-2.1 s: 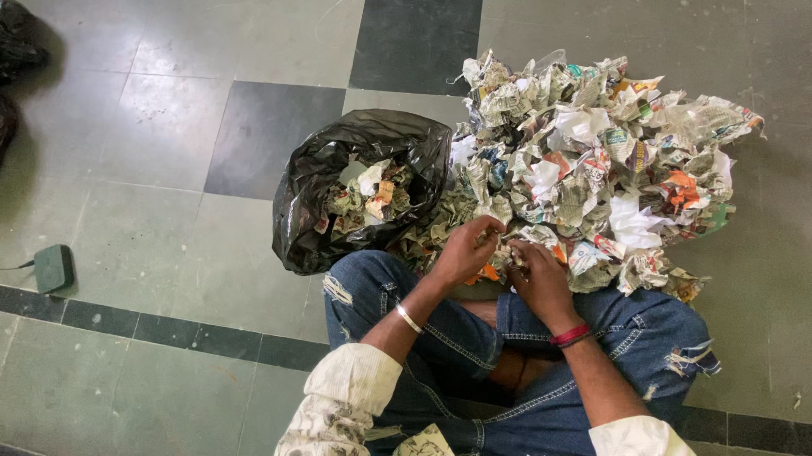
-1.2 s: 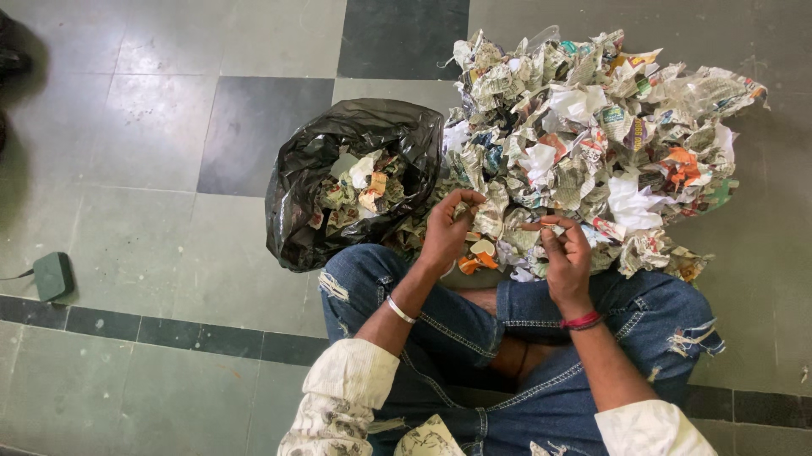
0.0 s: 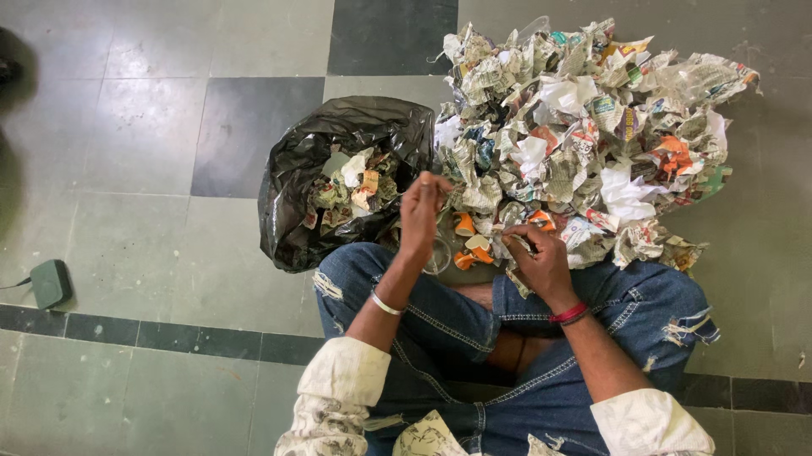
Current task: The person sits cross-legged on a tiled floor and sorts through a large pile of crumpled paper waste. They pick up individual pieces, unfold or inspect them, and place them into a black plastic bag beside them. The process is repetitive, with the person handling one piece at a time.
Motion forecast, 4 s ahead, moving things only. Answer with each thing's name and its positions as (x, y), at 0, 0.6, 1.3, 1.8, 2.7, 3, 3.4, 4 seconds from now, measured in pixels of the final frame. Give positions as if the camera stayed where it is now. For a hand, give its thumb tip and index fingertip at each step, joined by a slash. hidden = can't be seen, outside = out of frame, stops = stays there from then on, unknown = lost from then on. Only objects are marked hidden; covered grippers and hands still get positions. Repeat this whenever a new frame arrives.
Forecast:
small crumpled newspaper scrap: (438, 196) (327, 164) hidden hidden hidden hidden hidden hidden
crumpled newspaper scrap: hidden hidden (507, 246) (501, 234) (447, 208) (440, 205) (433, 206) (345, 159)
left hand: (423, 175)/(448, 190) (360, 198)/(341, 170) (380, 186)/(349, 194) (501, 257)/(493, 197) (463, 201)/(461, 200) (443, 212)/(456, 189) (437, 201)/(445, 209) (365, 164)/(347, 143)
right hand: (506, 240)/(506, 235) (507, 241)/(508, 236) (549, 218)/(537, 219) (545, 223)/(534, 222) (502, 236)/(515, 214) (504, 236)/(518, 215) (495, 246)/(508, 218) (501, 240)/(509, 237)

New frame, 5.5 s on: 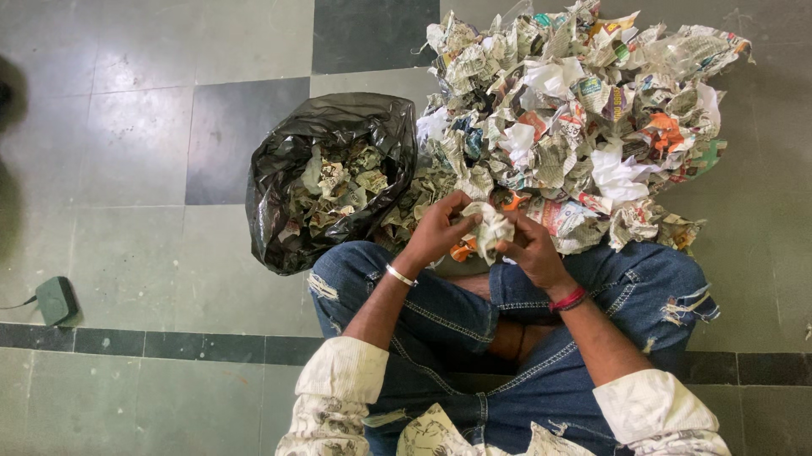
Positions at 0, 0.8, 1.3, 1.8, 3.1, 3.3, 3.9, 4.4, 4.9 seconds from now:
pale printed newspaper piece: (488, 228) (487, 219) (498, 232) (524, 221) (509, 232) (506, 235) (481, 236) (465, 216) hidden
left hand: (480, 219)/(476, 214) (465, 198)/(458, 201) (485, 224)/(475, 210) (488, 219)/(475, 202) (510, 237)/(513, 229) (508, 239)/(520, 230) (496, 223)/(495, 200) (479, 210)/(486, 209) (364, 142)/(349, 146)
right hand: (498, 244)/(489, 218) (525, 214)/(521, 210) (498, 237)/(495, 213) (524, 223)/(514, 215) (520, 218)/(508, 221) (519, 224)/(511, 211) (498, 265)/(494, 201) (511, 243)/(499, 193) (501, 247)/(478, 229)

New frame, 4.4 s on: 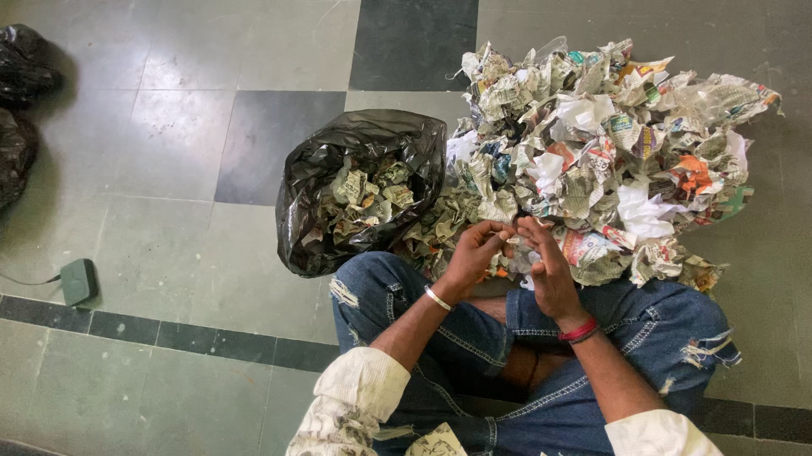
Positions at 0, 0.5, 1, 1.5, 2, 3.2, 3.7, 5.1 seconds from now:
left hand: (507, 234)/(513, 234) (401, 159)/(386, 162) (394, 219)/(391, 181) (415, 206)/(393, 169) (463, 194)/(459, 184) (468, 221)/(472, 214) (485, 211)/(490, 197) (502, 228)/(504, 206)
right hand: (539, 268)/(529, 219) (528, 271)/(504, 252) (517, 255)/(519, 238) (508, 267)/(510, 240) (521, 258)/(523, 240) (521, 269)/(503, 252) (538, 258)/(520, 246) (532, 248)/(525, 239)

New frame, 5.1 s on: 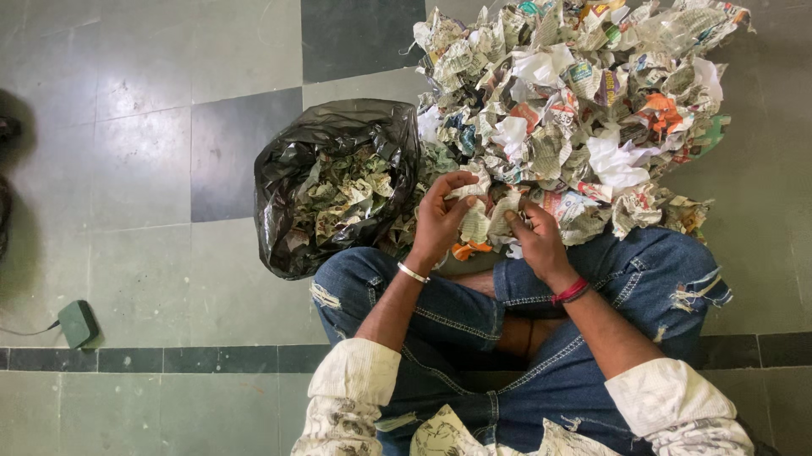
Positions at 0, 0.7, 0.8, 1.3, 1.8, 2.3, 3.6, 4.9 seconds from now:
torn grey newspaper piece: (488, 215) (508, 213) (510, 210) (516, 220) (527, 215) (526, 225) (485, 215) hidden
white paper piece: (515, 250) (515, 250) (515, 250) (515, 250) (515, 250) (515, 250) (515, 250) (482, 224)
left hand: (473, 199)/(472, 177) (468, 202)/(474, 183) (472, 204)/(477, 184) (478, 200)/(476, 185) (480, 200)/(477, 187) (512, 231)/(516, 218) (494, 218)/(494, 200) (461, 235)/(486, 187)
right hand: (508, 215)/(501, 207) (526, 210)/(513, 204) (518, 209)/(513, 200) (521, 222)/(504, 210) (524, 206)/(509, 206) (540, 203)/(518, 227) (527, 219)/(528, 173) (496, 236)/(497, 215)

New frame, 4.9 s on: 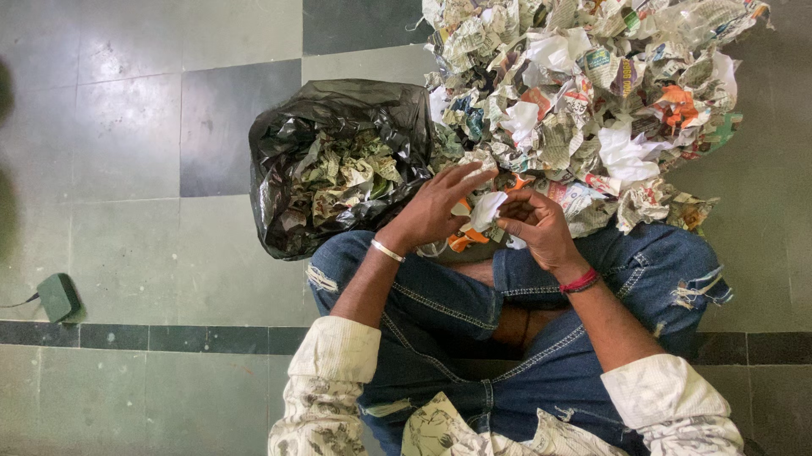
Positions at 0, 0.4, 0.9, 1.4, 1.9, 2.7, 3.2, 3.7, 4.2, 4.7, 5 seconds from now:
white paper piece: (487, 210) (488, 209) (489, 191) (494, 190) (498, 203) (510, 215) (533, 200) (542, 205) (529, 218) stops
left hand: (464, 221)/(493, 171) (460, 204)/(463, 190) (459, 180)/(452, 168) (462, 175)/(457, 157) (471, 182)/(469, 170) (497, 206)/(496, 183) (489, 189)/(482, 173) (493, 191)/(484, 176) (514, 218)/(507, 200) (512, 215)/(514, 202) (514, 222)/(514, 196)
right hand: (500, 223)/(501, 201) (512, 208)/(505, 192) (521, 205)/(513, 184) (521, 199)/(520, 187) (512, 211)/(516, 192) (512, 209)/(505, 197) (519, 207)/(521, 195) (519, 207)/(516, 204) (527, 198)/(511, 205) (520, 204)/(528, 165) (527, 220)/(521, 173)

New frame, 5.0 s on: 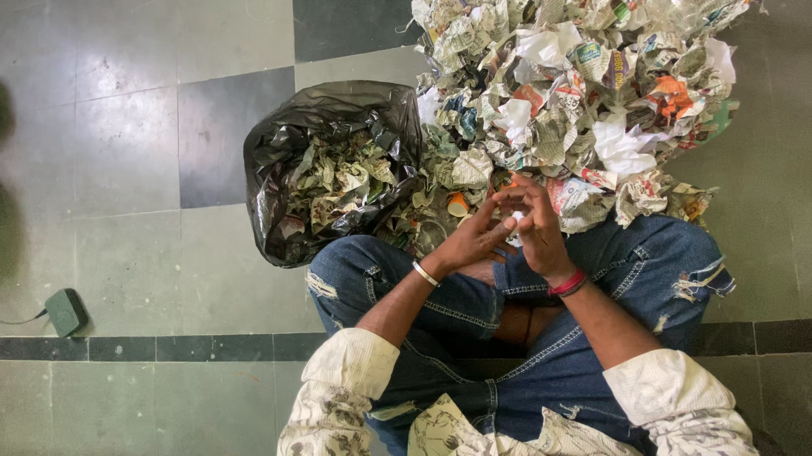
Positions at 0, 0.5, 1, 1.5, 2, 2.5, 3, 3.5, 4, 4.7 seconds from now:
white paper piece: (516, 222) (457, 174) (349, 154) stops
small printed paper scrap: hidden hidden hidden (465, 187) (449, 196) (442, 188) (441, 186) (429, 179) (385, 177) (332, 152)
left hand: (510, 224)/(509, 197) (461, 180)/(464, 168) (339, 174)/(372, 144) (472, 189)/(463, 159) (437, 183)/(445, 178) (448, 195)/(452, 181) (454, 177)/(456, 181) (443, 173)/(448, 159) (373, 163)/(411, 177) (341, 163)/(322, 133)
right hand: (520, 221)/(513, 175) (522, 196)/(524, 164) (514, 202)/(520, 179) (477, 252)/(480, 225) (495, 209)/(501, 196) (496, 207)/(505, 188) (496, 206)/(504, 189) (478, 244)/(475, 220) (478, 250)/(478, 225) (482, 255)/(472, 237)

